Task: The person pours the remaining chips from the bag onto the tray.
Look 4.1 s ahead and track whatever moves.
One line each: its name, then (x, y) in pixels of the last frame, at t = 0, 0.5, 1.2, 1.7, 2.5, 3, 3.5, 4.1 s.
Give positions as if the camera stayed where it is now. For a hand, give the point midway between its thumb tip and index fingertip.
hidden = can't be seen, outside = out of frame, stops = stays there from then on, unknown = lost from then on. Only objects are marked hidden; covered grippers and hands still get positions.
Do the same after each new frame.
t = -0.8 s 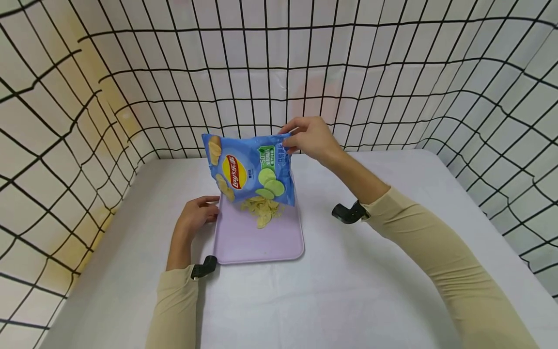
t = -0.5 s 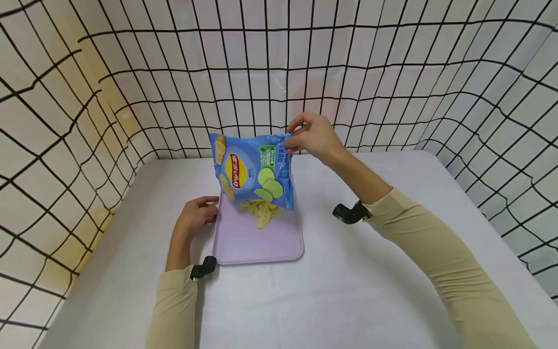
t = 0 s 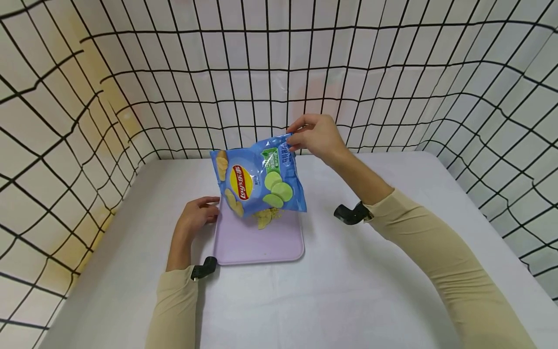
blue Lay's chip bag: (258, 177) (266, 181) (259, 173) (247, 175) (257, 173) (258, 177) (258, 168) (261, 171)
right hand: (292, 135) (293, 137) (293, 132) (293, 132) (299, 132) (296, 129) (299, 126) (301, 129)

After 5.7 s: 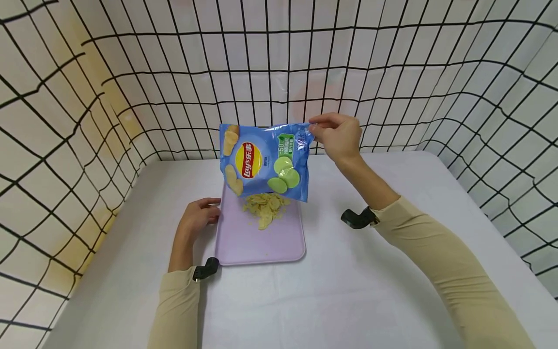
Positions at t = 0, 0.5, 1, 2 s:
blue Lay's chip bag: (265, 161) (298, 161) (328, 180) (342, 198)
right hand: (315, 124) (352, 139) (381, 166) (388, 215)

